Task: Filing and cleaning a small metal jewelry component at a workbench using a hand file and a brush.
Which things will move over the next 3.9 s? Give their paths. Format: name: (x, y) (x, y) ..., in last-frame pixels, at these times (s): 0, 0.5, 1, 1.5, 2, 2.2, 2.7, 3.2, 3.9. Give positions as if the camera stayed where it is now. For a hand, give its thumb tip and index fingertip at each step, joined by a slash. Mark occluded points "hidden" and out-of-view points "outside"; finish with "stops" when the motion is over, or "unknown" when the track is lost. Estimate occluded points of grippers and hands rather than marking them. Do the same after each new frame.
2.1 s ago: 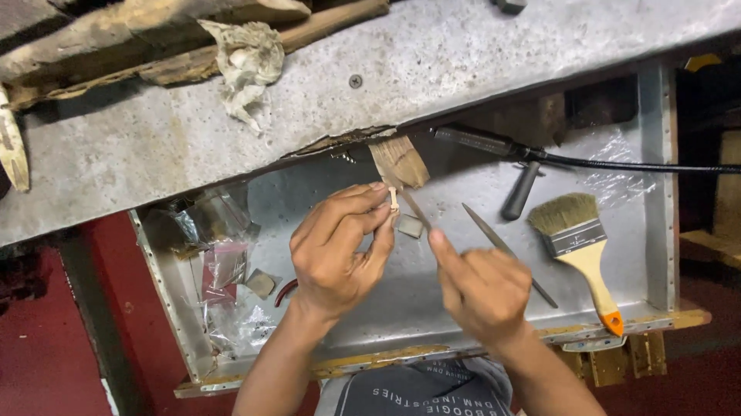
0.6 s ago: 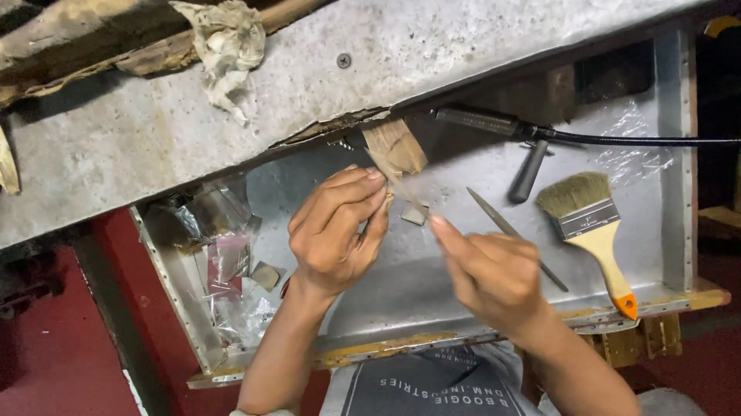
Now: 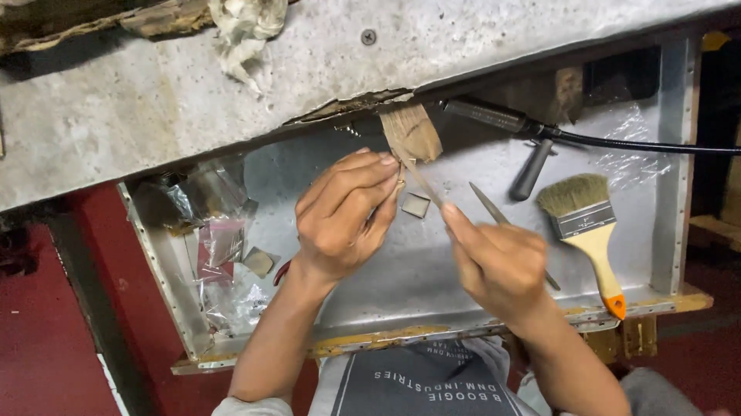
flat metal hand file: (427, 191) (445, 200) (416, 171) (437, 196) (439, 197) (313, 208) (319, 213) (440, 196) (440, 194)
left hand: (405, 178)/(402, 182) (405, 181)/(399, 188) (405, 181)/(402, 185) (405, 177)/(402, 182) (403, 179)/(397, 185) (288, 216)/(286, 216) (279, 218)/(276, 223) (403, 184)/(403, 188) (404, 186)/(402, 188)
right hand: (458, 221)/(441, 211) (484, 239)/(470, 228) (455, 217)/(440, 202) (476, 233)/(451, 221) (480, 236)/(455, 225) (362, 231)/(339, 219) (380, 242)/(357, 231) (472, 232)/(457, 219) (479, 232)/(461, 221)

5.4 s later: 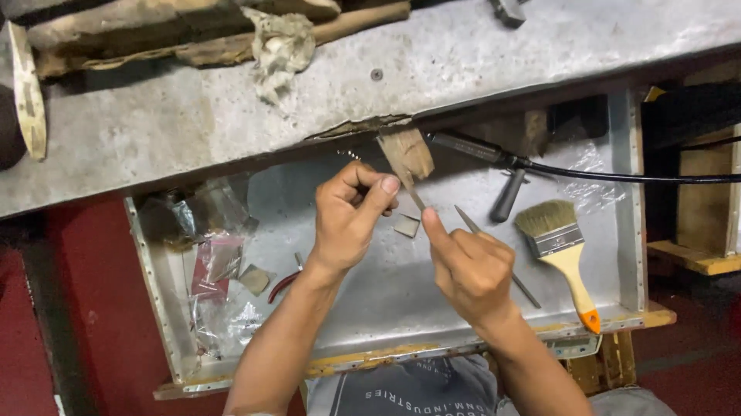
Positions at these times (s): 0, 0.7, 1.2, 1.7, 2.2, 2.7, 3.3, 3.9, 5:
flat metal hand file: (411, 191) (433, 209) (404, 185) (421, 207) (430, 210) (402, 179) (464, 180) (437, 222) (415, 204)
small gold jewelry piece: hidden (402, 180) (406, 179) (407, 180) (406, 178) (406, 179) (419, 263) (430, 263) (398, 179)
left hand: (391, 179)/(391, 190) (392, 179)/(392, 191) (390, 178)/(392, 190) (389, 179)/(393, 193) (389, 179)/(392, 197) (388, 178)/(391, 196) (412, 249)/(407, 258) (403, 235)/(407, 246) (386, 179)/(384, 184)
right hand: (442, 227)/(421, 210) (465, 250)/(448, 238) (439, 227)/(419, 214) (450, 244)/(437, 235) (455, 245)/(441, 234) (434, 219)/(415, 206) (457, 246)/(459, 228) (439, 266)/(436, 259) (439, 250)/(433, 229)

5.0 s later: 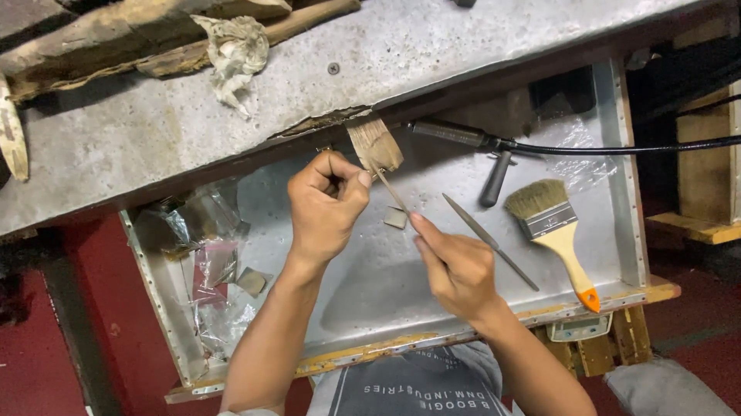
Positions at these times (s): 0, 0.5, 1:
right hand: (424, 240)/(415, 219) (426, 246)/(418, 228) (409, 224)/(400, 202)

